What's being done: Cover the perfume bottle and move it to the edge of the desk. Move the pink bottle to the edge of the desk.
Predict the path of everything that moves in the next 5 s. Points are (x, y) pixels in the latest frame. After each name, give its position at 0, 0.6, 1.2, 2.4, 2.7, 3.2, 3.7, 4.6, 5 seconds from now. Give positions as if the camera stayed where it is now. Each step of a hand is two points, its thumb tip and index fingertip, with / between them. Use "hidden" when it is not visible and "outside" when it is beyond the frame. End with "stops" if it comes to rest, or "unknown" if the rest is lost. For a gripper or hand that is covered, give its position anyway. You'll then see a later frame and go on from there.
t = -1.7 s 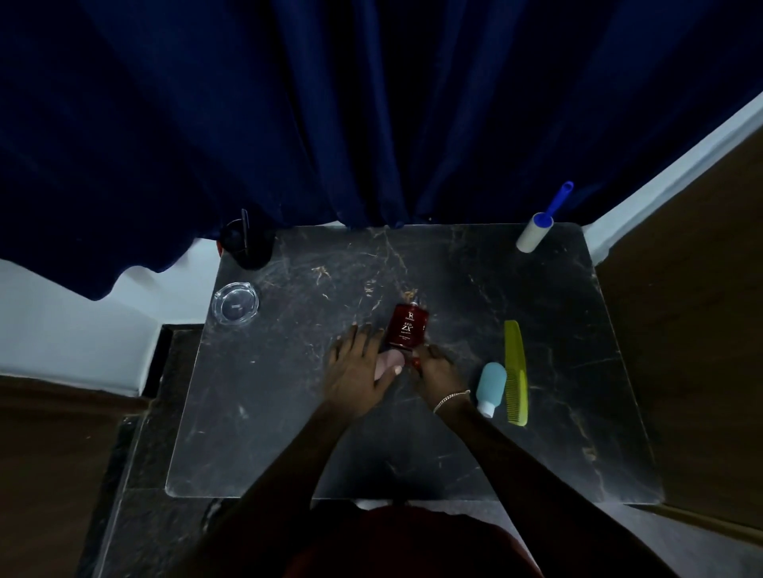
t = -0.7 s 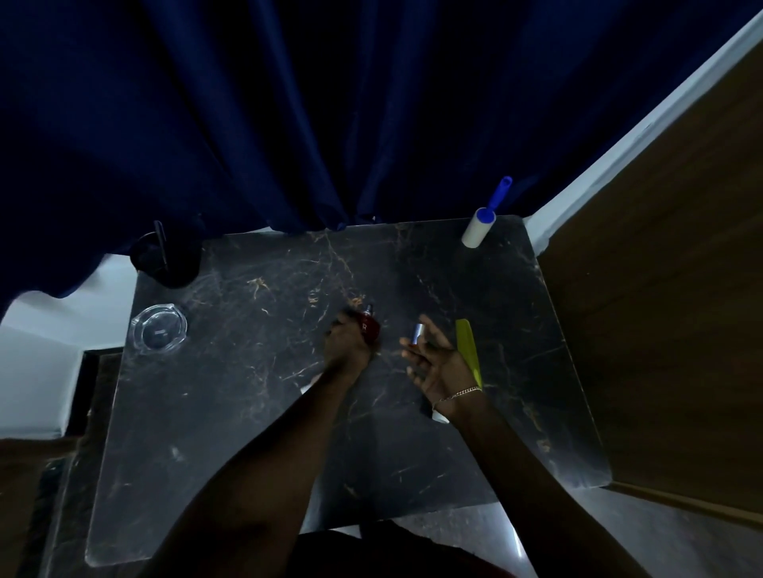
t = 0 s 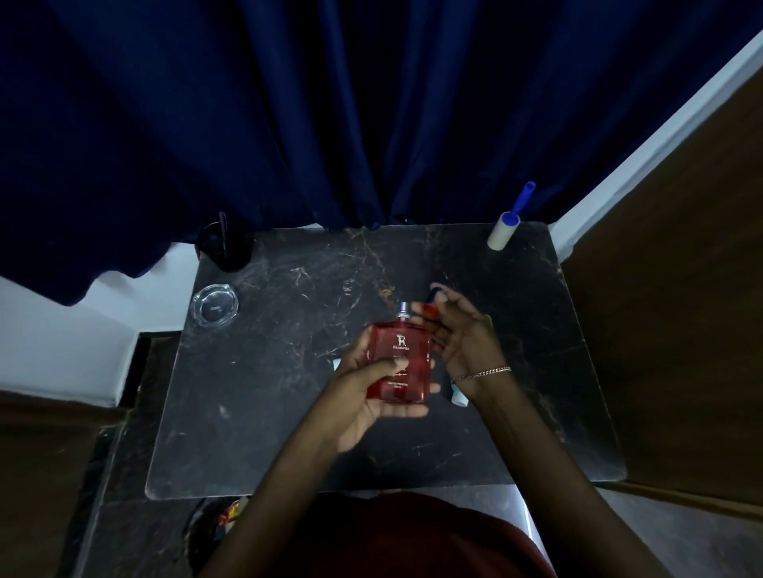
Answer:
red perfume bottle: (399, 361) (373, 369) (344, 355) (279, 309) (279, 283) (278, 252) (275, 245) stops
silver and red perfume cap: (433, 299) (374, 303) (343, 291) (274, 280) (271, 263) (268, 233) (266, 228) stops
left hand: (407, 358)/(405, 329) (344, 337)/(387, 347) (321, 326)/(350, 325) (271, 317)/(265, 303) (267, 293)/(265, 282) (265, 264)/(259, 251) (264, 270)/(254, 237) (310, 362)/(299, 342) (346, 361)/(342, 354)
right hand: (437, 297)/(429, 289) (386, 296)/(371, 287) (347, 306)/(347, 276) (280, 317)/(283, 298) (279, 294)/(280, 276) (277, 258)/(278, 246) (275, 251)/(276, 235) (359, 349)/(367, 332) (371, 365)/(382, 359)

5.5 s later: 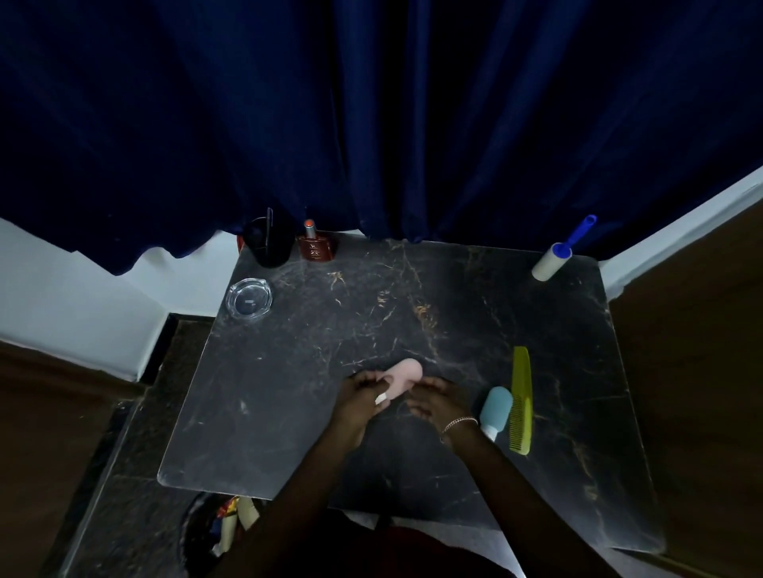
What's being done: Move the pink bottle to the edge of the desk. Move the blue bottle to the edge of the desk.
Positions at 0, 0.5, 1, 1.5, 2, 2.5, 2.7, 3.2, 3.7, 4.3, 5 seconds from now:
pink squeeze bottle: (399, 379) (382, 366) (332, 332) (302, 287) (309, 275) (307, 268) stops
left hand: (390, 381)/(389, 380) (376, 379)/(375, 369) (328, 346)/(325, 333) (294, 303)/(295, 289) (304, 285)/(306, 274) (304, 282)/(304, 268) (305, 281)/(302, 266) (301, 312)/(299, 292) (350, 359)/(348, 327) (468, 408)/(459, 376) (488, 409)/(483, 408)
right hand: (408, 389)/(410, 384) (386, 376)/(386, 372) (329, 348)/(339, 341) (308, 301)/(313, 294) (314, 283)/(319, 274) (316, 280)/(316, 267) (317, 279)/(316, 266) (316, 306)/(329, 286) (375, 357)/(398, 328) (491, 420)/(507, 406) (491, 420)/(509, 409)

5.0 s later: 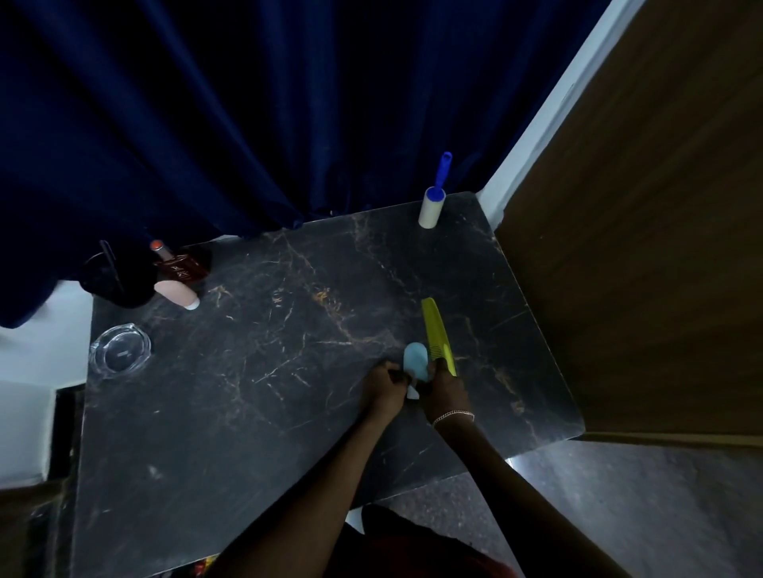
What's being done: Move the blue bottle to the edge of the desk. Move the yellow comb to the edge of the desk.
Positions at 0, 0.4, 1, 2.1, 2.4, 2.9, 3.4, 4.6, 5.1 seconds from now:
light blue squeeze bottle: (415, 367) (395, 360) (286, 382) (159, 345) (166, 331) (177, 332) stops
left hand: (410, 371)/(406, 371) (391, 367)/(390, 366) (280, 396)/(278, 389) (148, 366)/(142, 358) (145, 356)/(152, 336) (166, 361)/(168, 336) (175, 358)/(170, 335) (308, 375)/(296, 338) (428, 369)/(411, 334)
right hand: (415, 380)/(430, 363) (394, 383)/(413, 362) (289, 394)/(296, 381) (167, 362)/(174, 355) (171, 333)/(171, 324) (170, 345)/(174, 320) (181, 344)/(178, 323) (349, 368)/(363, 329) (454, 369)/(465, 349)

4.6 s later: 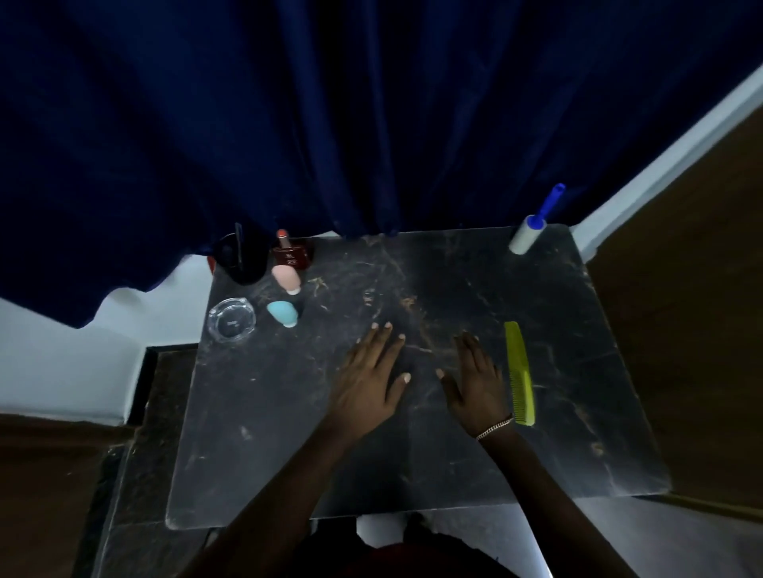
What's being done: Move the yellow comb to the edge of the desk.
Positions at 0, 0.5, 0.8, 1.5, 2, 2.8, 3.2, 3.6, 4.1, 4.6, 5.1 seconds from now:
yellow comb: (520, 373) (520, 373) (526, 372) (520, 377) (479, 371) (374, 324) (348, 302) (334, 291) stops
left hand: (404, 371)/(396, 335) (513, 389)/(497, 353) (527, 385)/(529, 379) (533, 374)/(530, 385) (477, 370)/(479, 376) (366, 338)/(365, 334) (340, 325)/(345, 317) (343, 314)/(342, 309) (332, 308)/(332, 303) (339, 308)/(332, 299) (344, 331)/(337, 316)
right hand: (441, 372)/(458, 338) (537, 395)/(549, 378) (544, 385)/(546, 377) (523, 392)/(517, 393) (494, 396)/(499, 383) (383, 346)/(385, 336) (357, 321)/(361, 313) (343, 307)/(345, 301) (332, 292)/(338, 295) (335, 298)/(340, 293) (363, 318)/(366, 299)

